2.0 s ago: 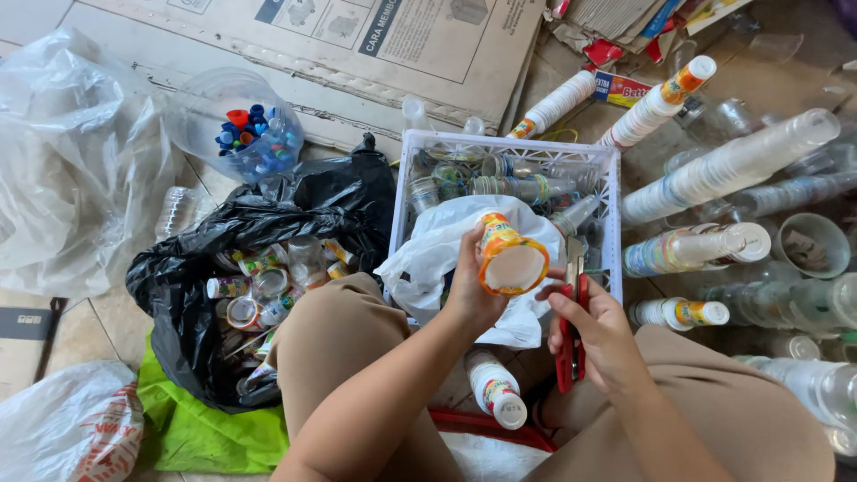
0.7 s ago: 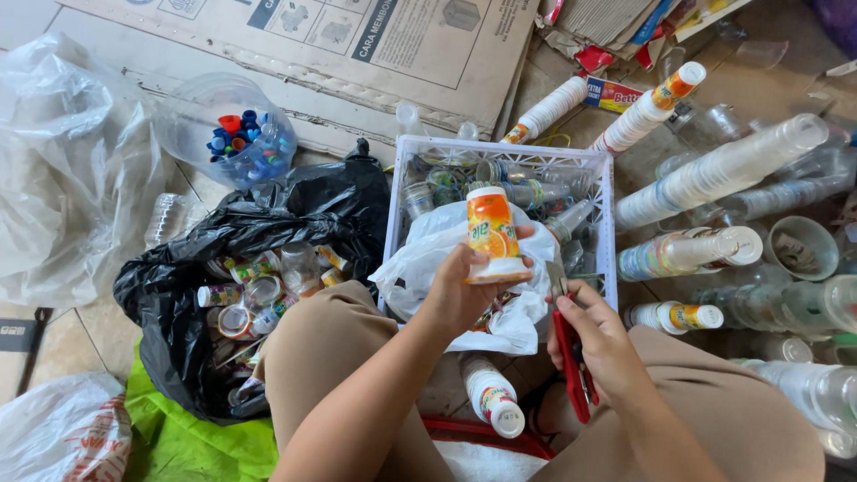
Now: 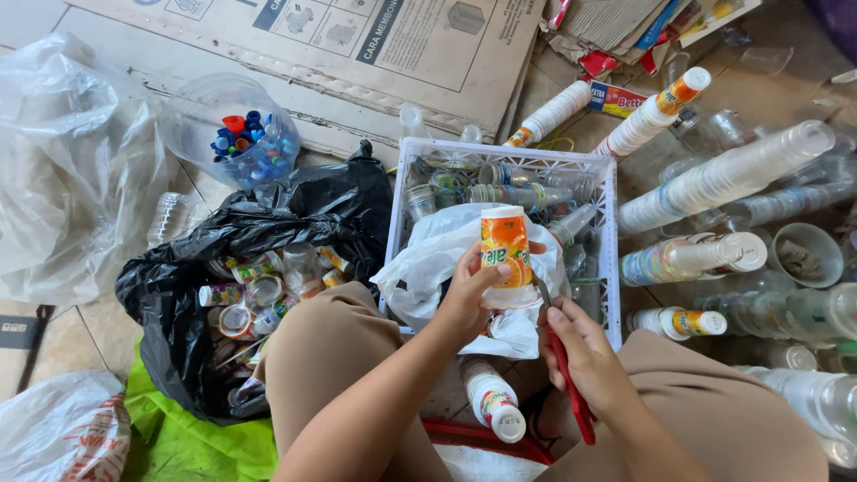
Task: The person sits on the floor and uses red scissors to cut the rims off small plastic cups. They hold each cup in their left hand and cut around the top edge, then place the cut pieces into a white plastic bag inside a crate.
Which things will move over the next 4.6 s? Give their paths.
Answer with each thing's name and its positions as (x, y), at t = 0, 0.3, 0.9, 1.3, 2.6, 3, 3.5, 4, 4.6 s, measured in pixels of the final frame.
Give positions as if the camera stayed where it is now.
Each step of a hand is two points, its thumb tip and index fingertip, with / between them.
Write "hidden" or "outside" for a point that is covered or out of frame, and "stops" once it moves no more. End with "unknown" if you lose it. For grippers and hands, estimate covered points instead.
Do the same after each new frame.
orange-labelled plastic cup: (506, 254) (497, 247) (491, 244) (491, 244) (492, 254) (500, 261) (497, 257) (492, 259) (497, 266)
left hand: (504, 273)/(517, 233) (497, 263)/(506, 231) (495, 254)/(491, 222) (500, 255)/(495, 221) (501, 276)/(500, 228) (510, 286)/(509, 237) (505, 278)/(504, 234) (500, 276)/(495, 233) (510, 278)/(489, 240)
right hand: (555, 314)/(540, 318) (551, 308)/(537, 315) (545, 300)/(528, 316) (548, 301)/(532, 316) (548, 297)/(533, 319) (546, 302)/(537, 331) (556, 296)/(548, 325) (547, 295)/(537, 327) (554, 290)/(540, 318)

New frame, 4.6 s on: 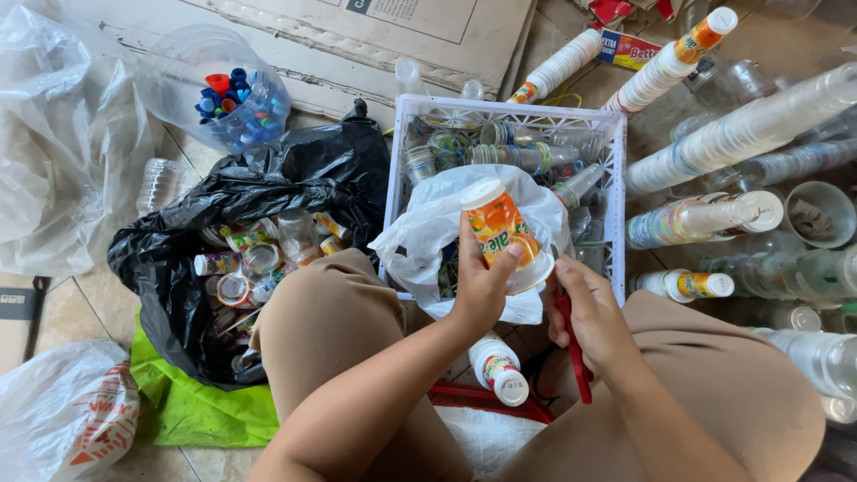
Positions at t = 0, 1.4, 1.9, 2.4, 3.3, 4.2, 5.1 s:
orange-labelled plastic cup: (503, 234) (539, 238) (550, 222) (545, 238) (488, 221) (493, 220) (470, 216)
red-handled cutter: (572, 335) (602, 296) (603, 299) (592, 298) (557, 264) (549, 255) (524, 257)
left hand: (517, 247)/(495, 207) (534, 232)/(508, 207) (559, 255)/(572, 245) (513, 211)/(503, 193) (505, 201)/(465, 209) (513, 206)/(466, 219) (474, 200)/(458, 199)
right hand: (564, 259)/(548, 288) (568, 273)/(575, 263) (578, 264)/(585, 260) (581, 250)/(583, 248) (538, 250)/(544, 254) (537, 244)/(545, 258) (512, 254)/(511, 258)

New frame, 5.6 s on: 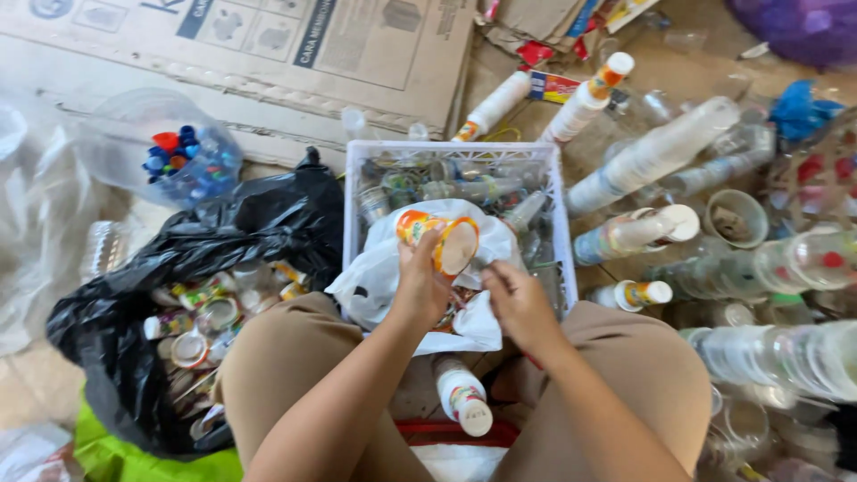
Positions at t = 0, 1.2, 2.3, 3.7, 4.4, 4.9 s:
orange-labelled plastic cup: (437, 238) (453, 240) (460, 253) (487, 262) (474, 254) (474, 255)
red-handled cutter: (512, 321) (504, 292) (538, 304) (550, 357) (550, 351) (552, 347)
left hand: (440, 225)/(419, 226) (463, 227)/(432, 226) (443, 234)/(471, 242) (505, 295)/(484, 235) (500, 273)/(456, 230) (503, 268)/(454, 222)
right hand: (488, 276)/(481, 287) (495, 263)/(498, 280) (517, 281)/(518, 258) (540, 301)/(529, 305) (533, 291)/(523, 306) (529, 293)/(521, 308)

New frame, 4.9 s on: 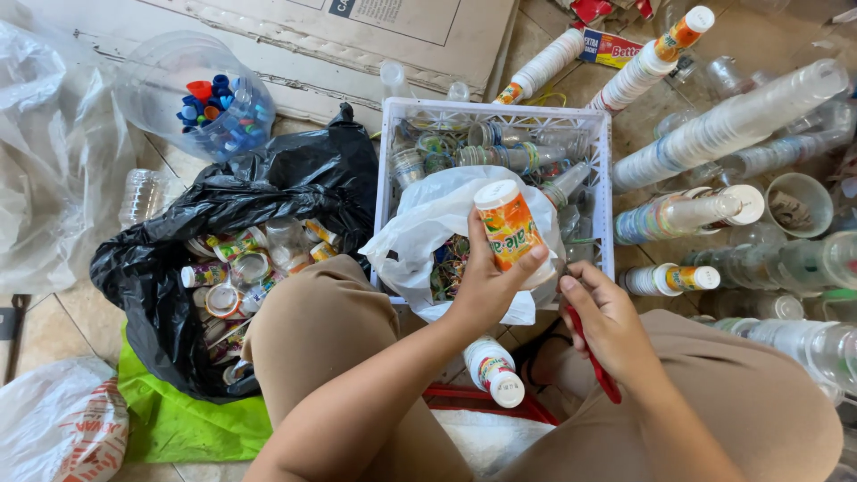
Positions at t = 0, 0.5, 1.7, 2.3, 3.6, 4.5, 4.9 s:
orange-labelled plastic cup: (512, 232) (508, 225) (519, 221) (516, 223) (517, 221) (502, 216) (501, 214)
red-handled cutter: (587, 335) (578, 328) (586, 332) (581, 328) (584, 287) (568, 331) (568, 333)
left hand: (542, 248)/(492, 196) (539, 239)/(486, 192) (545, 247)/(489, 191) (536, 250)/(484, 200) (534, 252)/(492, 203) (539, 258)/(480, 190) (522, 226)/(475, 186)
right hand: (567, 276)/(556, 291) (558, 276)/(551, 289) (574, 261)/(570, 269) (569, 260)/(559, 270) (557, 259)/(558, 258) (556, 267)/(542, 282) (552, 267)/(543, 285)

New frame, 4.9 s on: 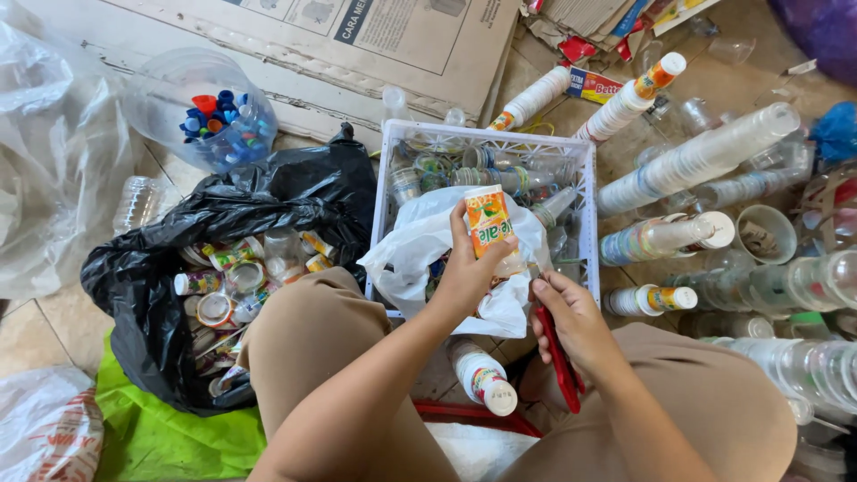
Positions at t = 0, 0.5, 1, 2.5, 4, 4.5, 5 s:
orange-labelled plastic cup: (493, 229) (495, 236) (505, 235) (502, 235) (457, 205) (409, 194) (426, 200)
red-handled cutter: (556, 345) (552, 343) (562, 333) (557, 332) (549, 304) (518, 303) (535, 307)
left hand: (513, 241)/(468, 202) (513, 236)/(467, 206) (510, 249)/(475, 218) (508, 233)/(472, 217) (479, 209)/(423, 195) (423, 198)/(378, 189) (440, 207)/(396, 191)
right hand: (540, 281)/(532, 299) (536, 280)/(530, 301) (549, 270)/(541, 289) (551, 264)/(537, 284) (509, 269)/(529, 300) (489, 309)/(502, 292) (504, 311)/(507, 289)

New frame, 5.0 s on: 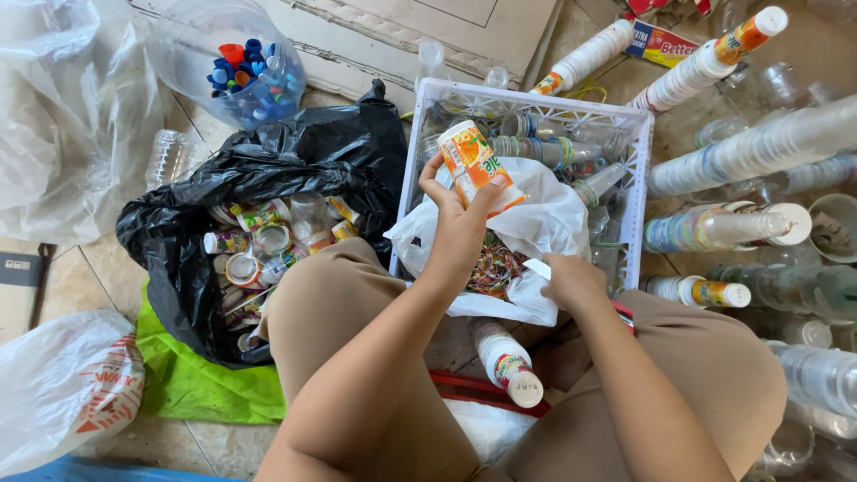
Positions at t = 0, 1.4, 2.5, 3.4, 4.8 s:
orange-labelled plastic cup: (478, 169) (547, 213) (556, 241) (566, 261) (541, 257)
red-handled cutter: (576, 288) (639, 284) (616, 343) (605, 357) (595, 353)
white plastic bag of trimmings: (495, 242) (532, 245) (548, 257) stops
left hand: (495, 178)/(444, 156) (550, 235)/(549, 177) (575, 233)/(543, 210) (554, 257)/(551, 247) (541, 248)/(536, 241)
right hand: (542, 290)/(546, 266) (623, 282)/(612, 247) (610, 285)/(623, 268) (614, 299)/(599, 300) (612, 293)/(595, 292)

